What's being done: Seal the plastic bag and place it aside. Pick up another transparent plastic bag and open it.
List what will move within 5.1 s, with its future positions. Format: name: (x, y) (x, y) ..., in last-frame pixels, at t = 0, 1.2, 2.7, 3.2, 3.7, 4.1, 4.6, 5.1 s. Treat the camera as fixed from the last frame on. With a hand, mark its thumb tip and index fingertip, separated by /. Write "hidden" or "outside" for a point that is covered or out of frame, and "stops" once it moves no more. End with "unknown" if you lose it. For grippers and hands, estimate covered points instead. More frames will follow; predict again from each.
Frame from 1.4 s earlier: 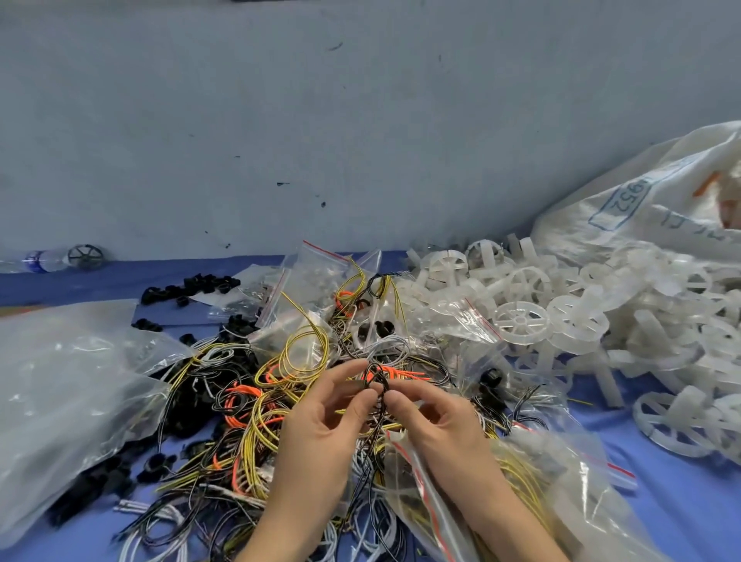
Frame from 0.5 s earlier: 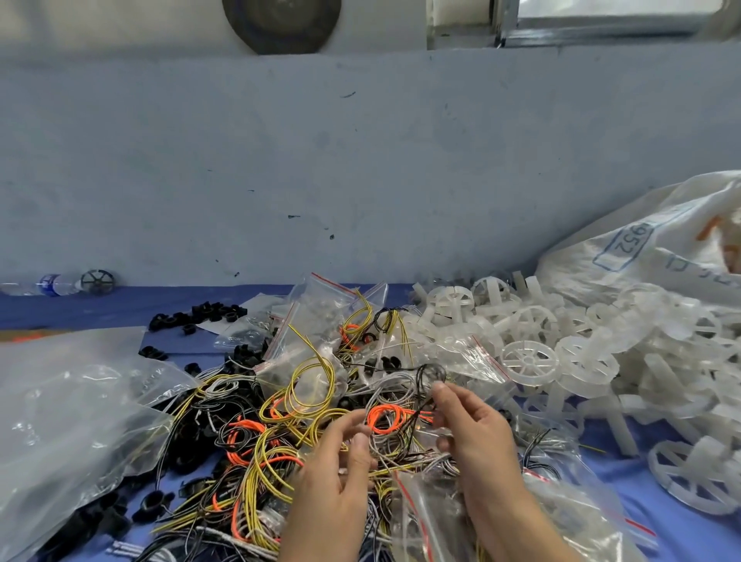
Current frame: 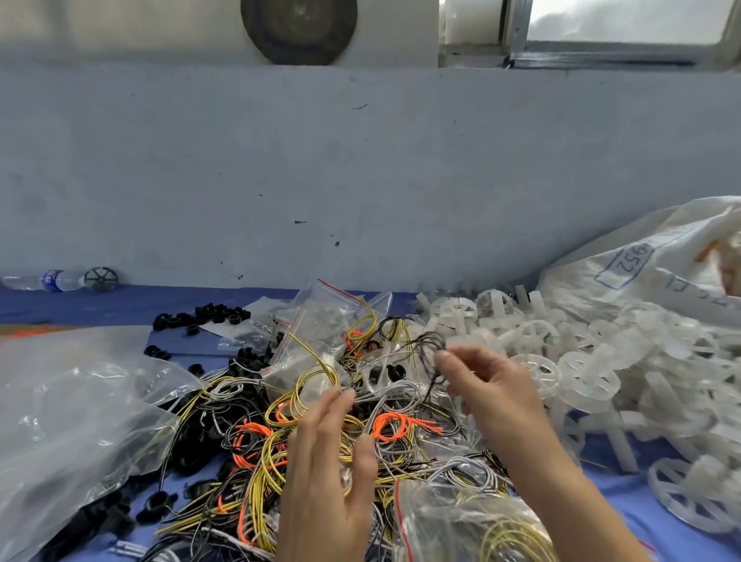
clear zip bag with red seal: (486, 527) outside outside outside outside outside stops
coiled black wire: (430, 351) (358, 460) hidden hidden outside hidden hidden hidden
left hand: (372, 436)/(364, 387) (340, 487)/(353, 453) (489, 543)/(495, 553) unknown
right hand: (434, 357)/(431, 362) (426, 525)/(382, 546) (460, 487)/(469, 526) (545, 408)/(525, 432) (487, 408)/(465, 426) (421, 425)/(425, 450) (424, 428)/(418, 441) (457, 394)/(426, 388)

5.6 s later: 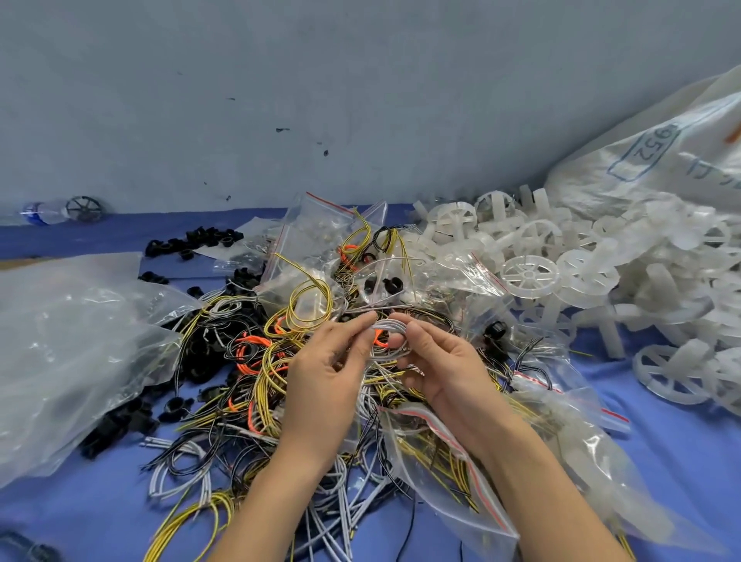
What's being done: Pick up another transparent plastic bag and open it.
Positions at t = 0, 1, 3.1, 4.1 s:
clear zip bag with red seal: (527, 475) (527, 475) (505, 499) (552, 471)
coiled white wire: (388, 331) (369, 337) hidden hidden
left hand: (371, 332)/(378, 312) (319, 334)/(333, 317) (455, 451)/(465, 432) (361, 346)/(390, 360)
right hand: (404, 329)/(385, 318) (413, 356)/(400, 336) (488, 359)/(482, 371) (503, 348)/(489, 348)

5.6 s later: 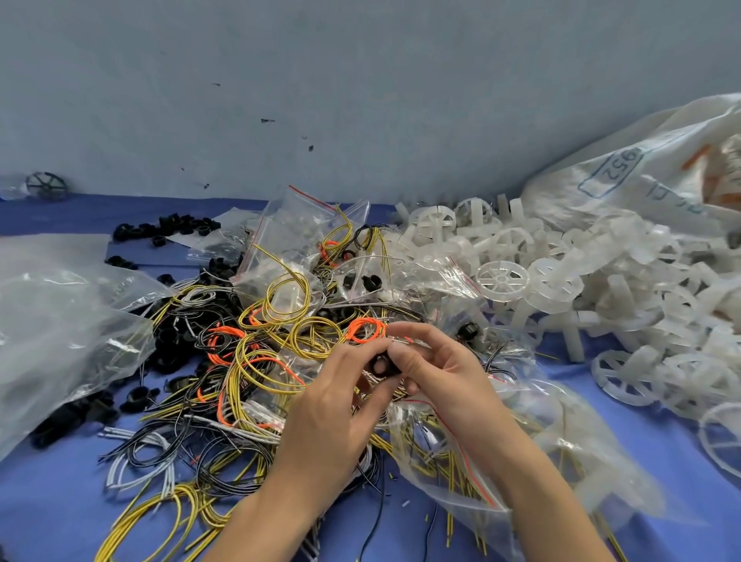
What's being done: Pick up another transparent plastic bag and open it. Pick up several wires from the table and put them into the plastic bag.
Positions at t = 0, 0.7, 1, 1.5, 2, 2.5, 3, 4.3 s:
clear zip bag with red seal: (521, 458) (546, 453) (581, 481) (653, 512) (614, 494) (545, 472) (521, 448) (543, 444)
small black plastic part: (382, 364) (369, 355) (374, 382) hidden hidden hidden hidden hidden
left hand: (399, 382)/(397, 340) (386, 367)/(373, 342) (401, 389)/(400, 366) (439, 451)/(468, 465) (458, 439)/(473, 459) (324, 377)/(351, 378) (323, 368)/(353, 371) (433, 295)/(436, 270)
right hand: (392, 345)/(383, 328) (396, 424)/(413, 393) (418, 411)/(438, 419) (432, 404)/(455, 409) (408, 411)/(425, 404) (387, 409)/(394, 405) (419, 373)/(419, 389) (457, 352)/(454, 370)

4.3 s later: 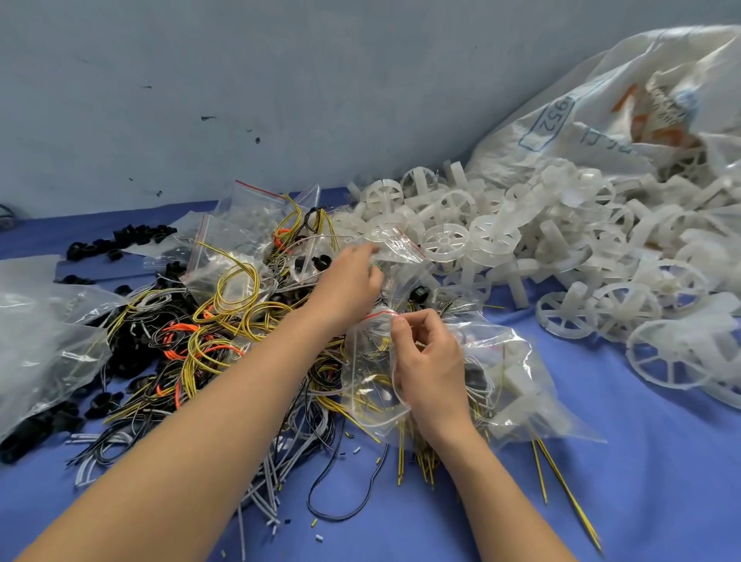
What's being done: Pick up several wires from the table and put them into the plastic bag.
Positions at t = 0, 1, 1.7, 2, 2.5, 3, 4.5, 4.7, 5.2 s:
clear zip bag with red seal: (469, 382) (459, 385) (459, 385) (457, 386) (466, 387) (481, 378) (446, 400) (440, 346) (373, 266)
small clear bag of metal parts: (388, 255) (297, 308) (331, 318) (301, 319) (297, 319) (351, 327) (382, 382) (379, 359) (370, 276)
left hand: (376, 265)/(378, 242) (275, 309)/(291, 283) (333, 329)/(345, 320) (309, 321)/(312, 314) (296, 311)/(300, 331) (400, 377)/(411, 386) (400, 441)/(398, 433) (340, 324)/(339, 333) (276, 194)/(275, 187)
right hand: (395, 314)/(394, 331) (325, 330)/(316, 326) (347, 337)/(345, 323) (370, 331)/(375, 315) (386, 334)/(377, 326) (367, 325)/(348, 313) (405, 321)/(401, 332) (450, 221)/(448, 231) (462, 169)/(450, 176)

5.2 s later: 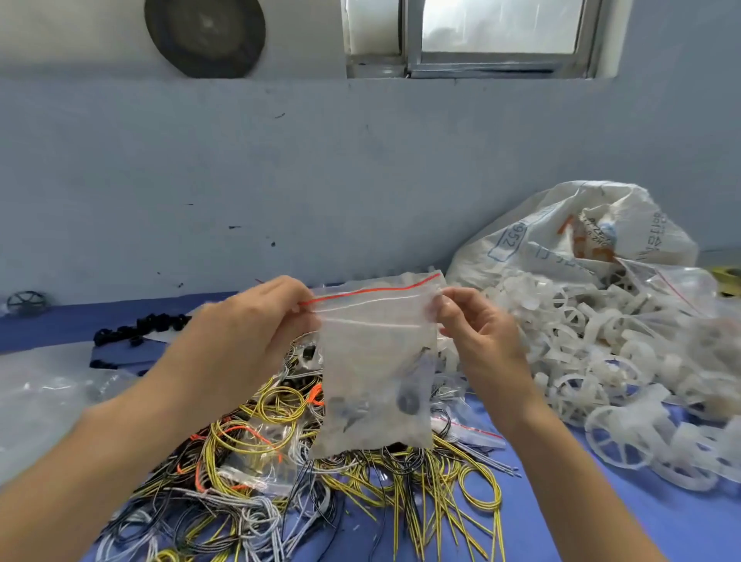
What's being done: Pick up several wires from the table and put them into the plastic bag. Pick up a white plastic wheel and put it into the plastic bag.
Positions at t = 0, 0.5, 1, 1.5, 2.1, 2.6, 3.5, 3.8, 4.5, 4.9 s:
clear zip bag with red seal: (376, 365) (351, 401) (330, 384) (333, 395) (336, 399) (335, 400) (331, 403) (335, 404) (334, 400) (337, 388)
small clear bag of metal parts: (373, 371) (348, 398) (320, 384) (317, 388) hidden hidden hidden hidden (314, 391) (315, 383)
left hand: (316, 317)/(312, 309) (299, 338)/(302, 331) (273, 338)/(278, 320) (269, 349)/(275, 346) (326, 330)/(325, 330) (322, 327)/(317, 330) (313, 323)/(312, 323) (319, 330)/(315, 329) (305, 334)/(302, 338) (293, 328)/(291, 336)
right hand: (434, 297)/(426, 301) (394, 321)/(377, 332) (353, 316)/(346, 316) (349, 313)/(344, 319) (331, 321)/(325, 319) (329, 313)/(321, 318) (326, 315)/(321, 320) (321, 320)/(315, 332) (324, 322)/(320, 330) (340, 307)/(335, 316)

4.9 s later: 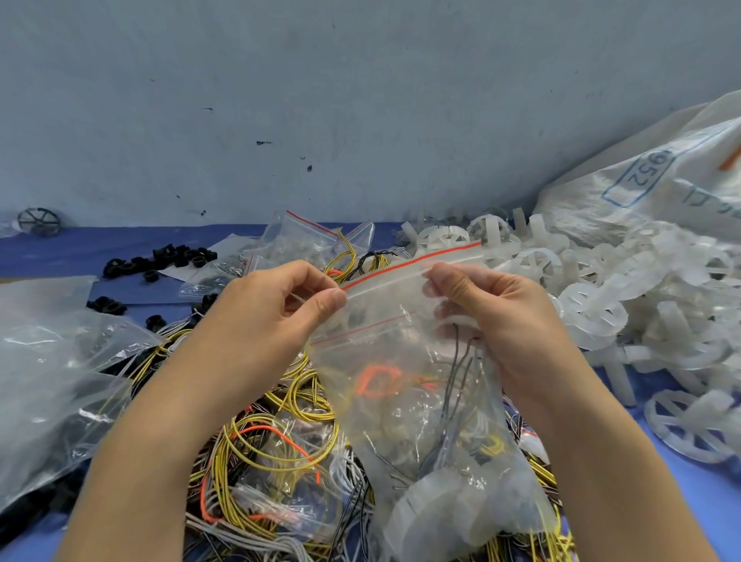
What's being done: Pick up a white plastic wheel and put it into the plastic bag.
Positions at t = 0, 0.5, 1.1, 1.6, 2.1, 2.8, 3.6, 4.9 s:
clear zip bag with red seal: (423, 406) (434, 339) (428, 384) (422, 387) (425, 397) stops
small clear bag of metal parts: (382, 388) (408, 351) (401, 372) (392, 375) (398, 385) (393, 385) hidden (387, 388)
left hand: (348, 293)/(344, 305) (332, 253)/(338, 237) (333, 271)/(331, 244) (343, 264)/(345, 244) (400, 276)/(405, 269) (400, 277)/(406, 272) (406, 268)/(413, 265) (388, 283)/(390, 288)
right hand: (433, 265)/(417, 277) (506, 234)/(482, 243) (494, 251)/(470, 255) (483, 260)/(462, 256) (442, 266)/(425, 238) (450, 245)/(427, 261) (413, 256)/(395, 259) (412, 269)/(407, 273)

